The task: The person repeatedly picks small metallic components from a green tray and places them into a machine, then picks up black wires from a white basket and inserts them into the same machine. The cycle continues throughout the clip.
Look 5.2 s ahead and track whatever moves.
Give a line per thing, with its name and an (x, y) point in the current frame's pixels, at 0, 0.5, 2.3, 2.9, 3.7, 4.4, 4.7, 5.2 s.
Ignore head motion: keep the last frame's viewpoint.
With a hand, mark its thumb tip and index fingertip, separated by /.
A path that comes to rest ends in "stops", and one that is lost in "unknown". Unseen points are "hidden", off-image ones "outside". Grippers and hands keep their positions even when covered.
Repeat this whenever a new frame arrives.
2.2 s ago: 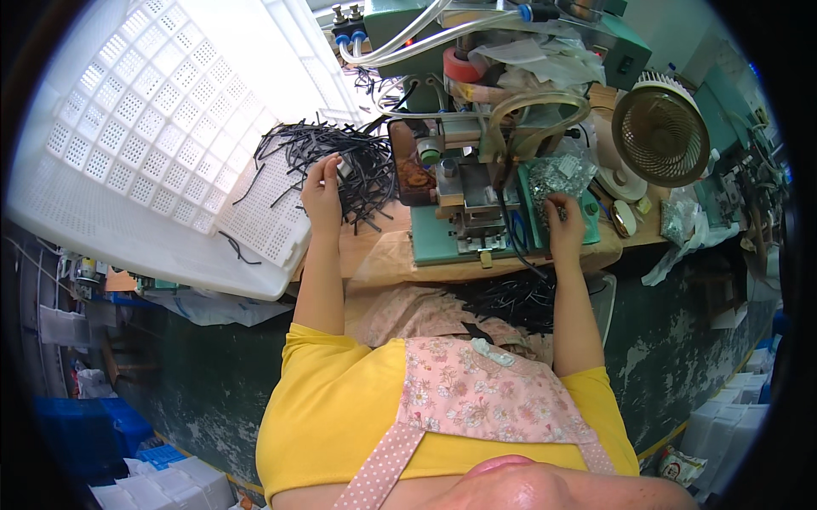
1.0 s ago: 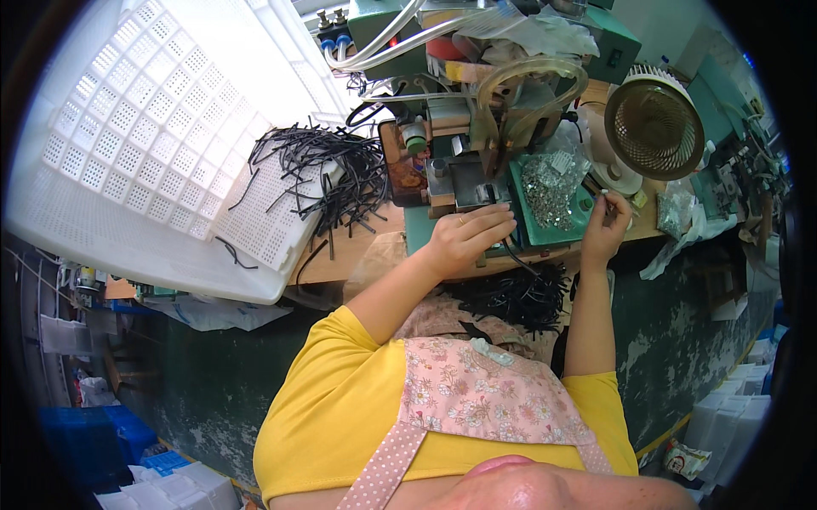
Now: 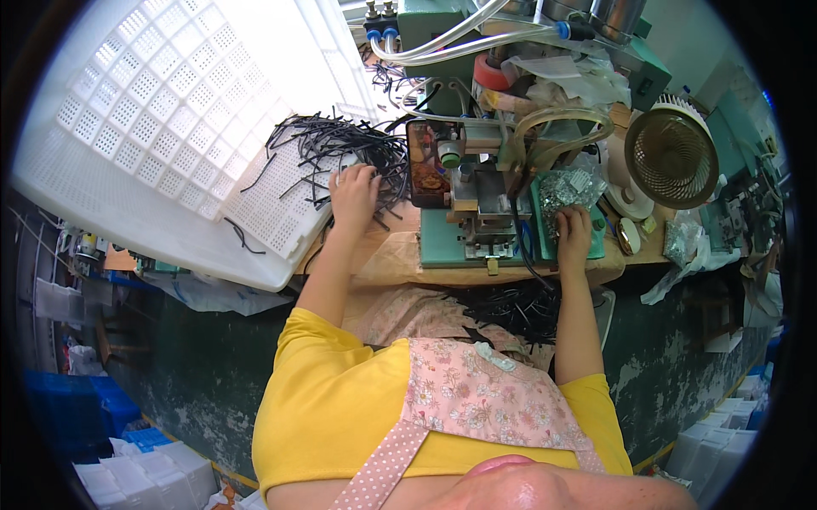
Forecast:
short black wire: hidden hidden hidden (335, 173) (421, 142) hidden hidden hidden
small metal clip: hidden hidden hidden (564, 209) (515, 191) hidden hidden hidden
left hand: (376, 183)/(371, 173) (344, 169)/(340, 164) (492, 259)/(502, 238) (346, 178)/(339, 181) (433, 155)/(441, 150) (513, 242)/(527, 232) (517, 246)/(527, 235) (490, 242)/(500, 226)
right hand: (559, 215)/(562, 210) (558, 214)/(562, 213) (567, 212)/(568, 204) (564, 216)/(566, 207) (520, 198)/(526, 190) (578, 201)/(587, 195) (583, 237)/(588, 225) (566, 215)/(568, 204)

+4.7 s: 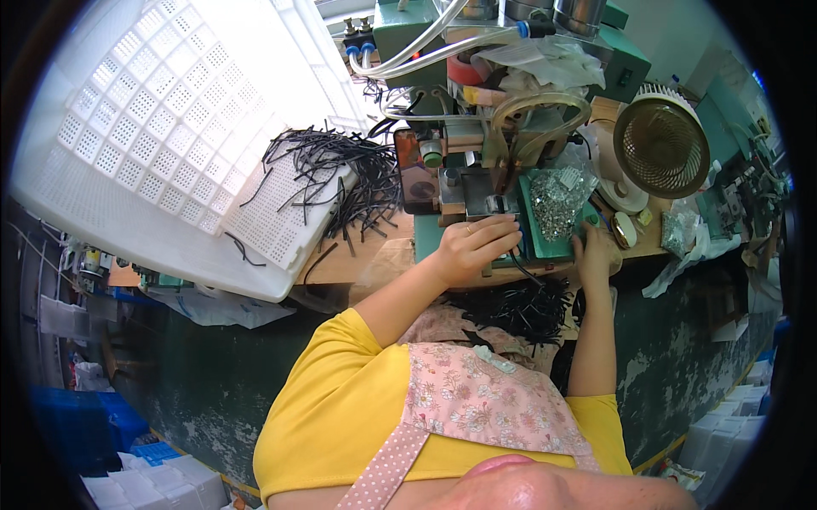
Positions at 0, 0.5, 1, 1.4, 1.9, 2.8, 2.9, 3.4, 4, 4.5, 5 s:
short black wire: hidden hidden (315, 186) (330, 173) (421, 196) hidden hidden hidden hidden hidden hidden
small metal clip: hidden hidden (556, 209) (545, 198) (503, 193) hidden hidden hidden hidden hidden hidden
short black wire: (317, 260) (317, 260) (317, 260) (317, 260) (317, 260) (317, 260) (317, 260) (317, 260) (315, 243) (343, 192) (459, 218)
small metal clip: hidden hidden hidden hidden hidden hidden hidden hidden hidden (544, 201) (501, 193)
left hand: (507, 246)/(517, 234) (482, 243)/(489, 227) (343, 197)/(331, 192) (336, 174)/(334, 173) (408, 193)/(411, 175) (506, 246)/(517, 236) (507, 247)/(518, 236) (496, 253)/(505, 232) (323, 248)/(322, 249) (348, 197)/(344, 190) (448, 222)/(454, 208)
right hand: (577, 234)/(582, 222) (559, 213)/(561, 202) (557, 215)/(559, 207) (542, 205)/(545, 199) (502, 197)/(512, 192) (578, 200)/(586, 193) (591, 208)/(596, 200) (566, 224)/(567, 214) (561, 215)/(564, 207) (544, 206)/(546, 200) (500, 198)/(511, 191)

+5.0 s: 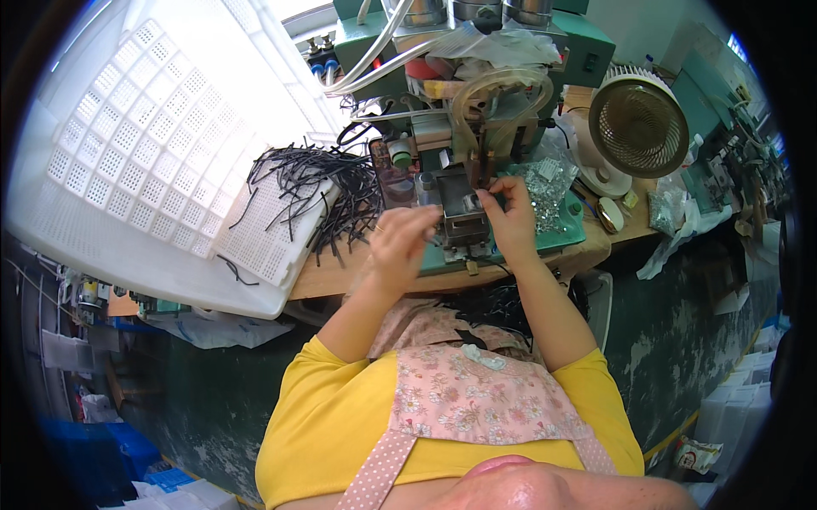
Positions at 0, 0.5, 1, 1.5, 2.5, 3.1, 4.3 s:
short black wire: hidden hidden hidden (318, 193) (351, 196) hidden hidden
small metal clip: hidden hidden hidden (539, 199) (482, 188) hidden hidden
left hand: (427, 225)/(432, 211) (486, 244)/(496, 233) (490, 248)/(499, 235) (335, 195)/(326, 191) (342, 199)/(346, 179) (484, 242)/(495, 229) (333, 213)/(327, 212)
right hand: (479, 196)/(489, 189) (577, 199)/(581, 193) (549, 213)/(550, 203) (540, 203)/(541, 197) (484, 196)/(491, 185) (560, 194)/(565, 186) (533, 203)/(535, 195)

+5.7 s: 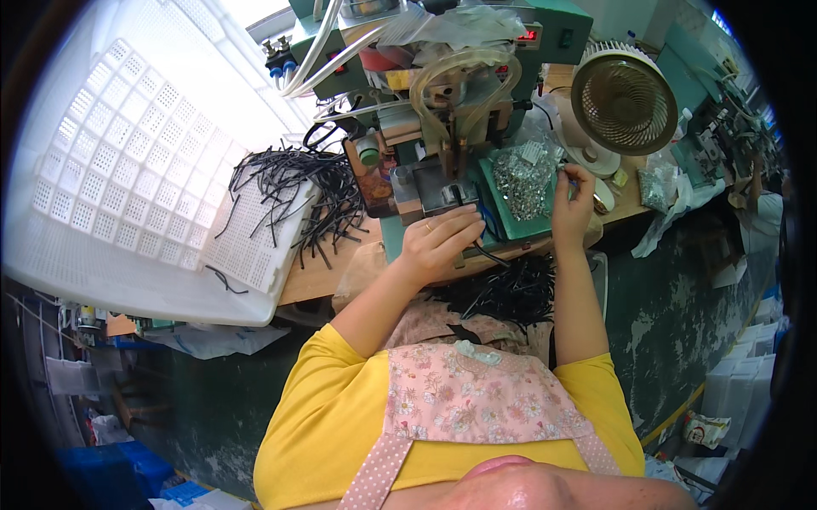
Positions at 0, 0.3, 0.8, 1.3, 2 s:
short black wire: hidden hidden hidden (315, 205) (331, 191)
small metal clip: hidden hidden hidden (520, 190) (466, 180)
left hand: (471, 238)/(479, 225) (474, 238)/(481, 225) (444, 238)/(446, 221) (330, 212)/(326, 210) (329, 192)/(332, 179)
right hand: (557, 175)/(563, 169) (538, 214)/(537, 203) (524, 190)/(523, 184) (524, 192)/(526, 187) (471, 186)/(476, 177)

